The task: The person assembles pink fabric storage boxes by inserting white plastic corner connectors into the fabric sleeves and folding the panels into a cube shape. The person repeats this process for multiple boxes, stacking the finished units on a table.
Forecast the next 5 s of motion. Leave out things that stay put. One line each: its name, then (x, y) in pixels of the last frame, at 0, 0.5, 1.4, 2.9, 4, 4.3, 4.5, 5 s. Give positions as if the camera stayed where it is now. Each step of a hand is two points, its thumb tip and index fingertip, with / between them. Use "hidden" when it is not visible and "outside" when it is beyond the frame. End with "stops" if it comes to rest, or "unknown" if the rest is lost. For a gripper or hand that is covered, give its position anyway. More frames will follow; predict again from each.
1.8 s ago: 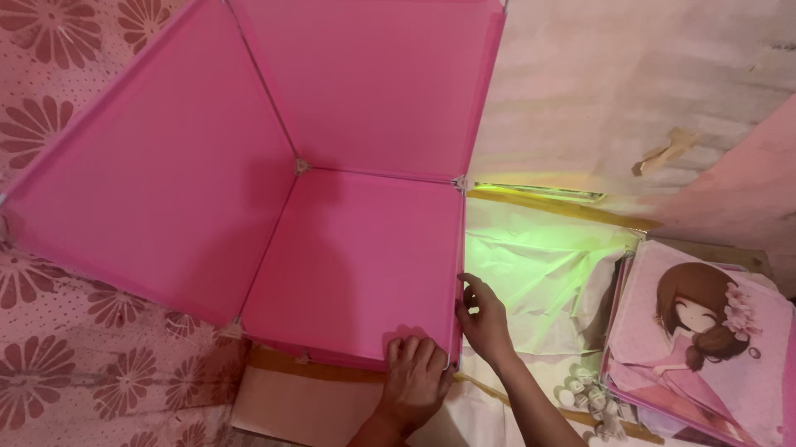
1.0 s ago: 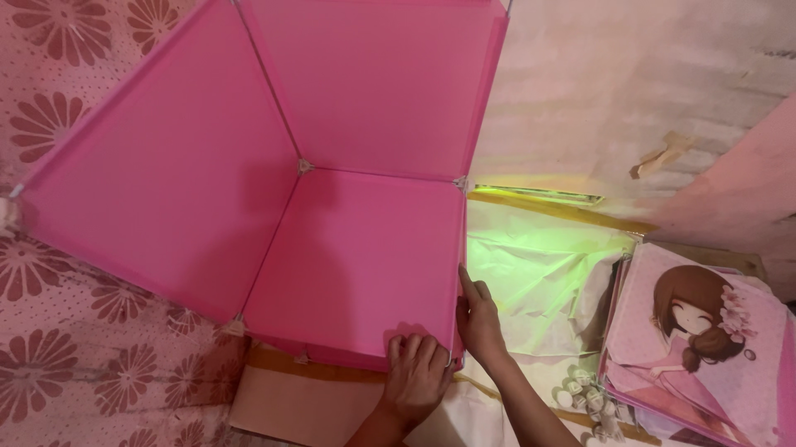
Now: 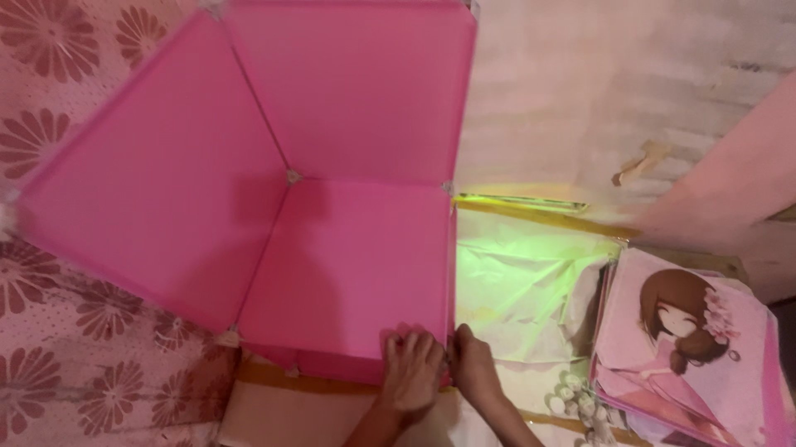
plain pink square panel: (451, 292) (456, 282) (457, 288) (458, 272) (466, 272) (456, 282) stops
left hand: (437, 366)/(440, 350) (442, 363)/(437, 355) (445, 368)/(440, 357) (431, 394)/(426, 390) (440, 382)/(433, 382) (448, 419)/(438, 416) (463, 439)/(446, 438) (461, 282)/(460, 280)
right hand: (449, 335)/(457, 342) (456, 326)/(469, 337) (454, 374)/(463, 374) (453, 361)/(466, 367) (462, 353)/(475, 364) (455, 369)/(468, 378) (453, 368)/(468, 379) (461, 306)/(473, 303)

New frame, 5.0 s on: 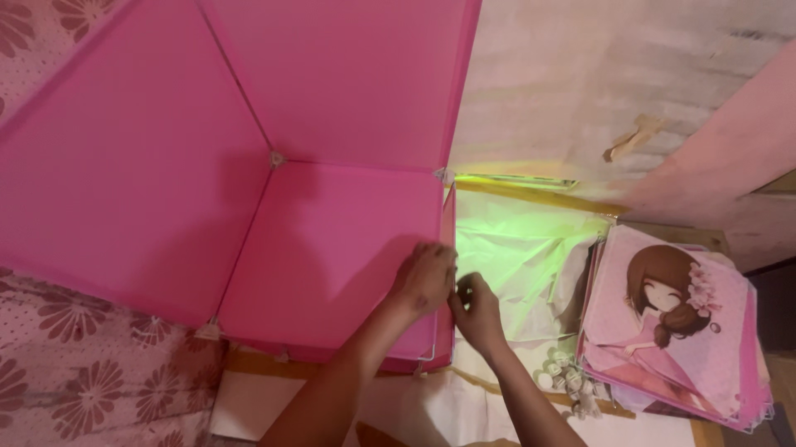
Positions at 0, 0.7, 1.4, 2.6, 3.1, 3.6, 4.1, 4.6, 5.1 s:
plain pink square panel: (448, 271) (450, 284) (449, 292) (460, 284) (484, 284) (537, 257) (604, 300) (656, 316) (633, 289)
left hand: (449, 266)/(449, 264) (450, 184)/(443, 180) (449, 183)/(444, 178) (498, 270)/(468, 274) (506, 265)/(491, 269) (507, 238)/(509, 228) (563, 278)/(557, 262) (594, 319)/(596, 293) (592, 294)/(600, 283)
right hand: (450, 290)/(462, 287) (451, 201)/(459, 210) (452, 200)/(458, 207) (467, 311)/(471, 305) (496, 298)/(498, 289) (535, 355)/(531, 355) (605, 378)/(609, 377) (645, 379)/(646, 376) (588, 300)/(582, 286)

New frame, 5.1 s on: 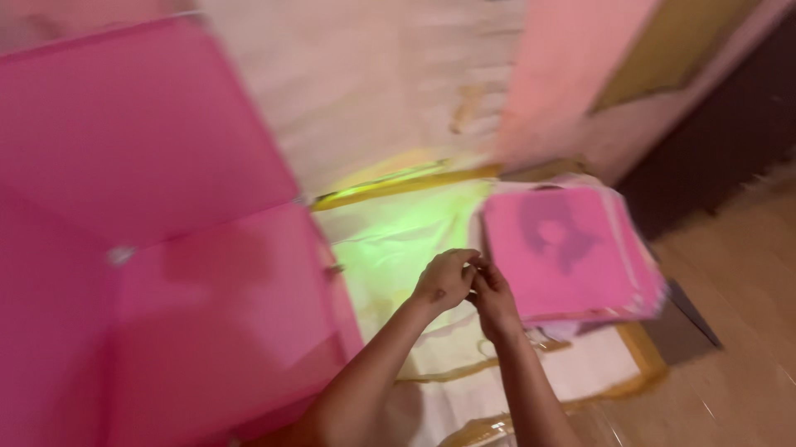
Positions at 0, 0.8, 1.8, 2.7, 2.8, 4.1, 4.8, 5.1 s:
partly assembled pink storage cube: (174, 279) (174, 279) (211, 264) (219, 267) (221, 266) (218, 261) (213, 268) (219, 261)
left hand: (470, 269)/(475, 255) outside/(135, 446) outside outside/(97, 437) outside/(106, 433) outside/(118, 442) outside/(101, 443) outside/(123, 431)
right hand: (475, 273)/(468, 261) (220, 438)/(203, 415) outside (146, 444)/(114, 430) (149, 442)/(118, 428) (178, 432)/(129, 435) (171, 444)/(120, 439) (171, 443)/(124, 438)

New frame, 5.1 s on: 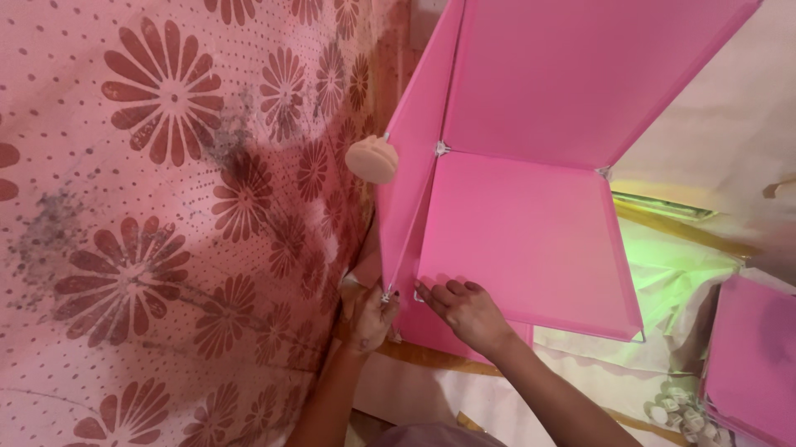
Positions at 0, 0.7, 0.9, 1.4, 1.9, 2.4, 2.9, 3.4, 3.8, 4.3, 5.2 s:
partly assembled pink storage cube: (494, 196) (490, 197) (489, 197) (479, 197) (469, 201) (480, 202) (494, 196) (495, 196) (494, 198) stops
round white plastic connector: (372, 160) (372, 160) (372, 160) (372, 160) (372, 160) (372, 160) (372, 160) (379, 128) (392, 96) hidden hidden
round white plastic connector: (386, 297) (398, 295) (402, 292) (411, 295) (420, 297) (420, 297) hidden hidden hidden hidden (391, 289)
left hand: (395, 300)/(395, 274) (406, 297)/(396, 273) (405, 299)/(386, 271) (470, 314)/(458, 288) (572, 356)/(590, 345) (538, 317)/(537, 311) (398, 254)/(381, 233) (396, 261)/(393, 255) (396, 260)/(395, 249) (396, 282)/(396, 274) (399, 285)/(389, 291)
right hand: (445, 308)/(420, 281) (542, 281)/(550, 272) (596, 289)/(617, 276) (603, 298)/(603, 286) (594, 284)/(587, 278) (558, 283)/(575, 258) (452, 244)/(458, 202) (341, 135)/(373, 129) (372, 99)/(386, 112) (420, 290)/(422, 263) (432, 292)/(415, 262)

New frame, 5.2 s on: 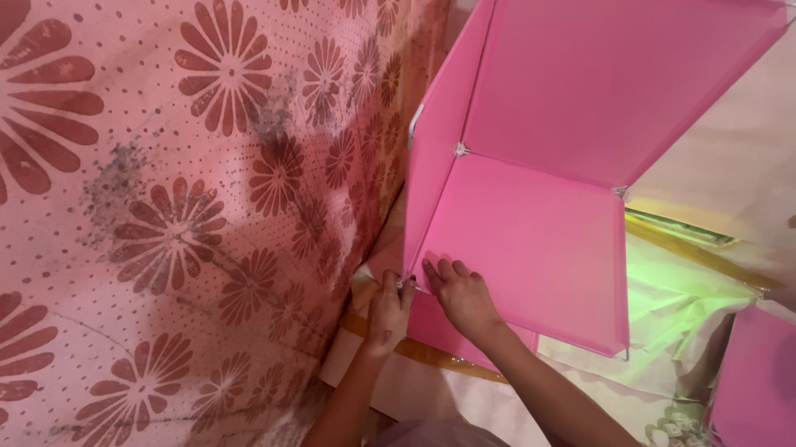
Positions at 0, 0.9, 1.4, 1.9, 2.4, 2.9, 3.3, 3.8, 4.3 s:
round white plastic connector: hidden hidden hidden hidden (487, 296) (545, 332) (669, 414) outside outside
round white plastic connector: (402, 284) (404, 286) (396, 296) (408, 310) (489, 298) (545, 326) (668, 411) outside outside
left hand: (411, 282)/(400, 286) (416, 285)/(401, 271) (408, 295)/(402, 294) (417, 308)/(410, 303) (503, 306)/(490, 276) (545, 332)/(549, 303) (663, 424)/(677, 396) outside outside
right hand: (443, 291)/(429, 260) (400, 266)/(419, 242) (405, 233)/(424, 213) (412, 272)/(427, 243) (494, 270)/(467, 283) (556, 308)/(536, 302) (678, 415)/(668, 390) outside outside

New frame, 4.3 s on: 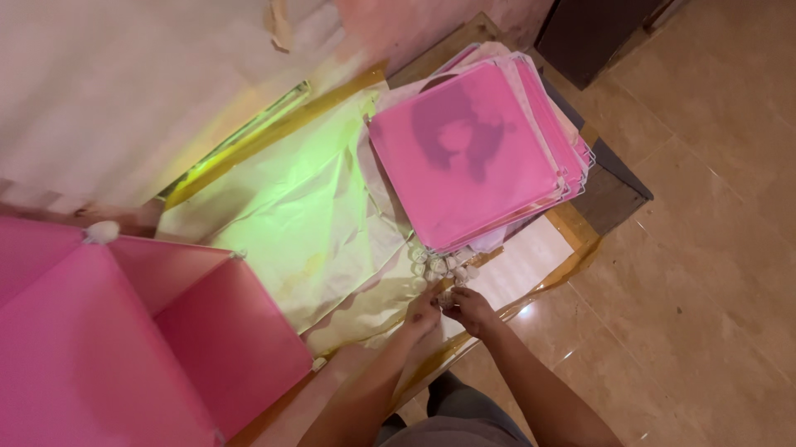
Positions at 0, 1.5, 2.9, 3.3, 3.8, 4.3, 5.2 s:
partly assembled pink storage cube: (99, 341) (99, 341) (15, 347) (16, 347) outside (1, 361) outside
left hand: (438, 298)/(441, 280) (229, 399)/(216, 372) outside outside outside outside outside
right hand: (451, 291)/(445, 287) (244, 341)/(241, 356) outside outside outside outside outside

